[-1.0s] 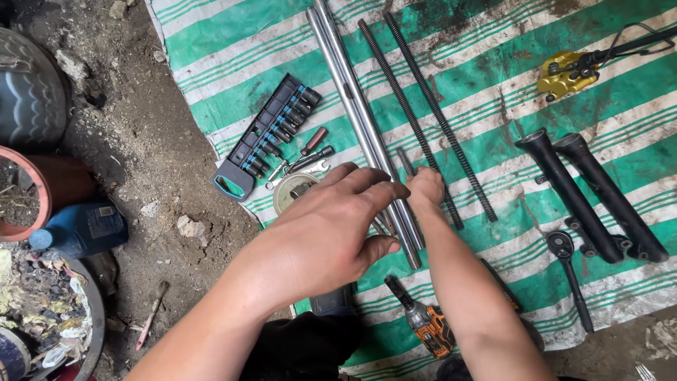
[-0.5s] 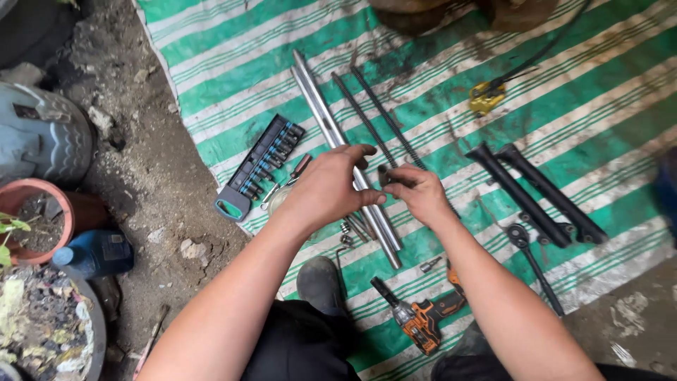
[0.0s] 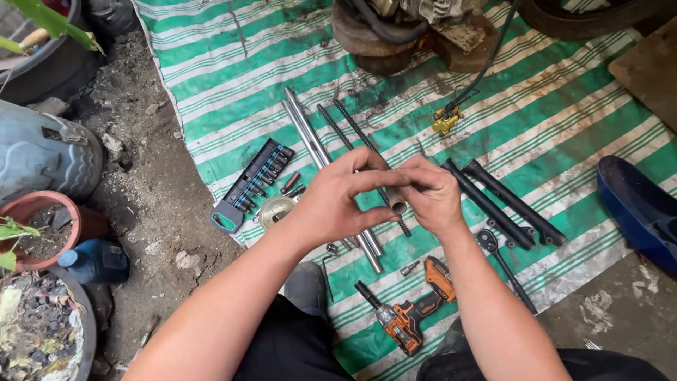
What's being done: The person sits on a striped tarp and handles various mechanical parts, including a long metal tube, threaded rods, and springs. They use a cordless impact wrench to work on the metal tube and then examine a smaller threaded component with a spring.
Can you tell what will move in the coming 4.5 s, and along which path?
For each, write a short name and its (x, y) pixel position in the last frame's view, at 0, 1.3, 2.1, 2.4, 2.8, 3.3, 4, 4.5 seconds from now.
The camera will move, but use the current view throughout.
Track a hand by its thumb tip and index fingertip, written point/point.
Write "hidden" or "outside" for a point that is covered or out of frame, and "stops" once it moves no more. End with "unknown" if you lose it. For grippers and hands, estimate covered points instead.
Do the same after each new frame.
short grey metal tube: (395, 197) (388, 158) (407, 161) (407, 162) (405, 160) (401, 162) stops
left hand: (399, 214)/(407, 179) (355, 170)/(343, 142) (370, 171)/(364, 146) (372, 174)/(364, 144) (373, 172)/(360, 134) (372, 170)/(359, 126) (368, 170)/(362, 127) (368, 176)/(364, 131)
right hand: (390, 184)/(391, 174) (437, 167)/(447, 146) (437, 165)/(442, 149) (438, 165)/(441, 149) (435, 169)/(436, 150) (431, 174)/(433, 155) (429, 174)/(433, 157) (424, 173)/(429, 157)

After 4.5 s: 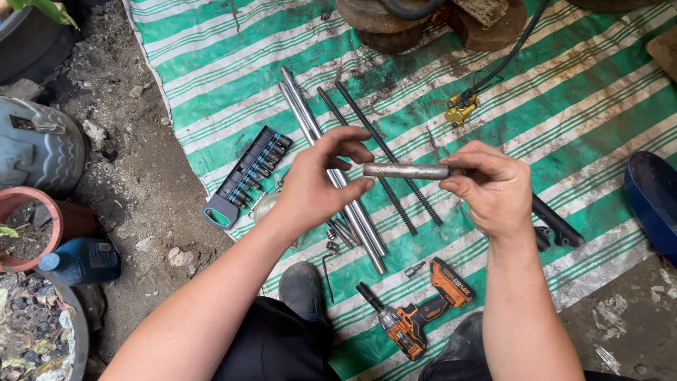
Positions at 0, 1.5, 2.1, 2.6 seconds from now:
short grey metal tube: (407, 170) (384, 186) (395, 195) (394, 197)
left hand: (373, 185)/(369, 133) (384, 197)/(394, 156) (390, 205)/(403, 164) (393, 209)/(407, 165)
right hand: (438, 182)/(444, 163) (408, 199)/(414, 178) (395, 208)/(409, 185) (395, 211)/(407, 187)

